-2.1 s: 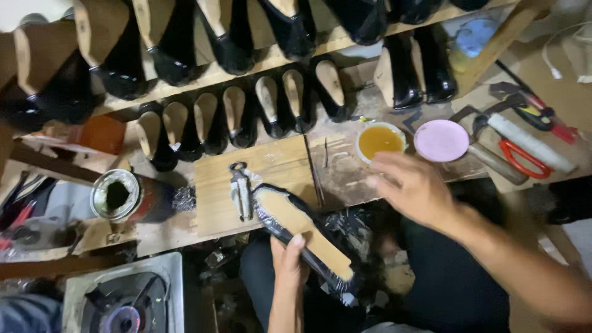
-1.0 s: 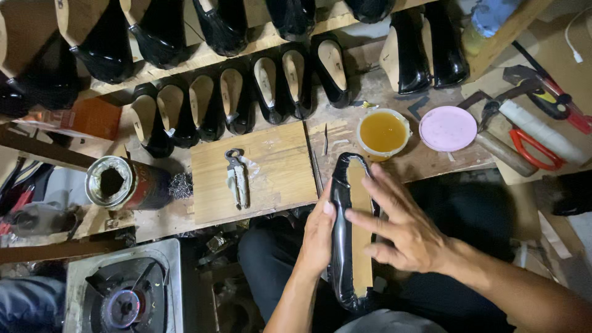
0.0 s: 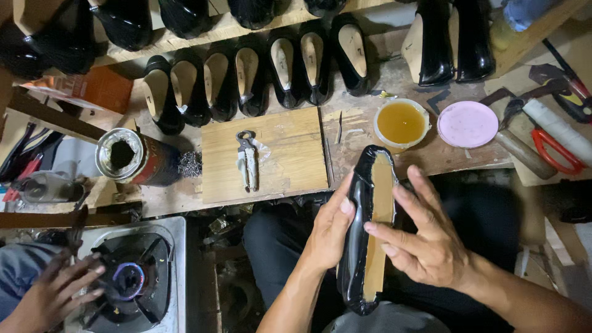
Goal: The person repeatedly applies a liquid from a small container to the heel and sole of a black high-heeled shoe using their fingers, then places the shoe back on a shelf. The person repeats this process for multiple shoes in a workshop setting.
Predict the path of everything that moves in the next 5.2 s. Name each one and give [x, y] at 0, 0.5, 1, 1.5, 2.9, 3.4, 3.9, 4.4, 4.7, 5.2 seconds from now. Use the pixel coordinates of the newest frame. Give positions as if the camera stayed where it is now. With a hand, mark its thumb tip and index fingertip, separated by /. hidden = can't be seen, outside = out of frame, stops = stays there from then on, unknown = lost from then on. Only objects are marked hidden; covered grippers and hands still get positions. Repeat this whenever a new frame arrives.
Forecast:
black high-heeled shoe on a wooden last: [369, 228] [367, 225] [348, 227] [350, 237] [362, 245] [351, 234] [357, 234] [362, 237] stops
left hand: [349, 202]/[355, 172] [344, 195]/[349, 168] [321, 195]/[335, 171] [327, 202]/[346, 181] [352, 217]/[358, 186] [319, 206]/[335, 180] [334, 213]/[342, 184] [348, 218]/[354, 184] [353, 225]/[358, 184] [358, 230]/[358, 190]
right hand: [385, 245]/[368, 228] [379, 265]/[362, 246] [395, 170]/[396, 149] [405, 169]/[405, 169] [383, 231]/[368, 213] [398, 159]/[399, 139] [401, 158]/[408, 155] [369, 217]/[360, 192] [374, 229]/[362, 216] [387, 215]/[375, 198]

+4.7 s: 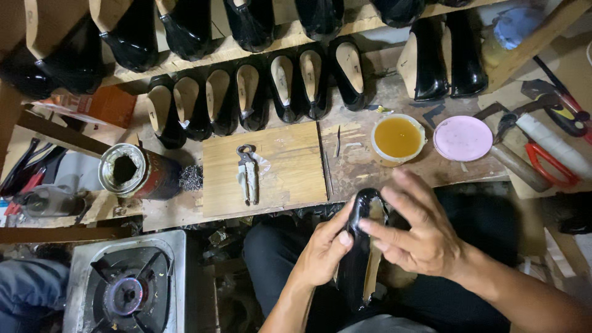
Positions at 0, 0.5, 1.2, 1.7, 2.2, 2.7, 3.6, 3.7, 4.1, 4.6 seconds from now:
black high-heeled shoe on a wooden last: [363, 252] [364, 251] [366, 250] [330, 232] [342, 236] [347, 207] [356, 211] stops
left hand: [351, 238]/[356, 197] [357, 243]/[357, 203] [357, 247]/[355, 202] [288, 207]/[316, 184] [302, 235]/[336, 196] [322, 201]/[334, 178] [332, 199]/[346, 177] [332, 198]/[348, 179] [334, 198]/[355, 181] [340, 209]/[341, 176]
right hand: [373, 242]/[360, 229] [385, 228]/[373, 211] [385, 224]/[374, 201] [413, 221]/[395, 190] [394, 157]/[402, 131] [379, 241]/[366, 225] [367, 282]/[347, 262] [363, 270]/[346, 247] [364, 289]/[346, 273] [373, 294]/[354, 276]

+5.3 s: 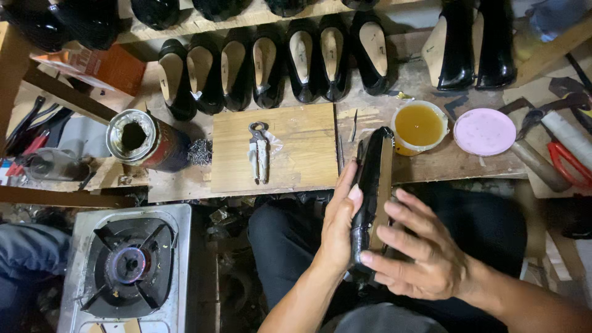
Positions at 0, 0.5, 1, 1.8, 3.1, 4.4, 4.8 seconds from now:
black high-heeled shoe on a wooden last: [372, 200] [356, 199] [354, 209] [369, 204] [379, 216] [356, 221] [364, 224]
left hand: [356, 192]/[357, 163] [327, 194]/[342, 168] [327, 200]/[341, 174] [344, 194]/[354, 171] [350, 210]/[360, 182] [331, 213]/[345, 182] [344, 215]/[354, 187]
right hand: [377, 281]/[363, 259] [408, 173]/[409, 155] [419, 156]/[424, 159] [372, 254]/[360, 226] [384, 235]/[371, 215] [410, 149]/[420, 127] [391, 208]/[385, 180]

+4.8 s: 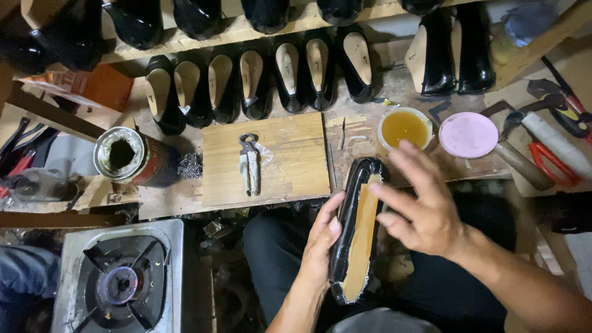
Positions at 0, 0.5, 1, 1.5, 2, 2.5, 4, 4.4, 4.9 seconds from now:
black high-heeled shoe on a wooden last: [357, 230] [363, 234] [364, 233] [363, 232] [361, 230] [337, 213] [364, 196] [367, 202] [366, 207]
left hand: [337, 223]/[346, 194] [345, 229]/[351, 200] [345, 235]/[350, 202] [346, 236]/[350, 201] [341, 230]/[346, 198] [301, 226]/[310, 177] [340, 209]/[345, 176] [346, 207]/[353, 180] [345, 204]/[359, 182]
right hand: [383, 214]/[375, 186] [380, 214]/[370, 194] [387, 206]/[378, 187] [386, 196]/[379, 177] [388, 185]/[383, 165] [390, 255]/[376, 200] [372, 276]/[355, 255] [369, 270]/[353, 249] [371, 277]/[354, 258]

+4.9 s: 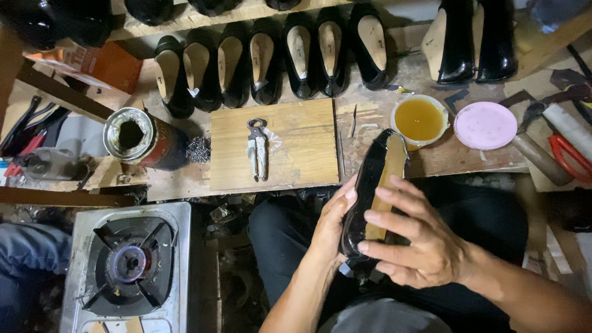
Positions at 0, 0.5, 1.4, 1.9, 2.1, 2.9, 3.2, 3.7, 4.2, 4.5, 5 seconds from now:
black high-heeled shoe on a wooden last: [374, 197] [372, 196] [359, 193] [340, 199] [335, 198] [360, 217] [352, 209] [362, 213] [366, 216] stops
left hand: [353, 193]/[367, 172] [346, 188]/[366, 171] [325, 201]/[349, 170] [304, 205]/[334, 183] [304, 210]/[331, 181] [331, 224]/[350, 190] [324, 216]/[342, 184] [335, 221]/[349, 187] [342, 222]/[352, 188] [345, 222]/[353, 189] [351, 226]/[354, 192]
right hand: [377, 266]/[360, 247] [369, 264]/[354, 245] [381, 256]/[369, 232] [435, 172]/[433, 154] [432, 169]/[436, 149] [421, 192]/[394, 176] [357, 284]/[346, 266] [373, 226]/[363, 200] [399, 198]/[394, 164] [375, 218]/[365, 190] [385, 205]/[375, 186]

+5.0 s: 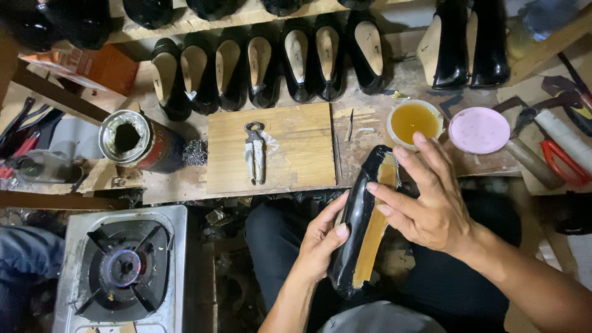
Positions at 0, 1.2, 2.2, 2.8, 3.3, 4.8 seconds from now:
black high-heeled shoe on a wooden last: [364, 222] [361, 235] [363, 233] [350, 205] [342, 200] [400, 117]
left hand: [348, 229]/[350, 195] [336, 254]/[343, 211] [338, 242]/[355, 204] [321, 203]/[344, 188] [312, 198]/[348, 197] [326, 164]/[318, 142]
right hand: [381, 208]/[372, 190] [409, 194]/[403, 170] [383, 211]/[374, 184] [375, 271]/[361, 248] [406, 208]/[403, 183] [428, 169]/[455, 123]

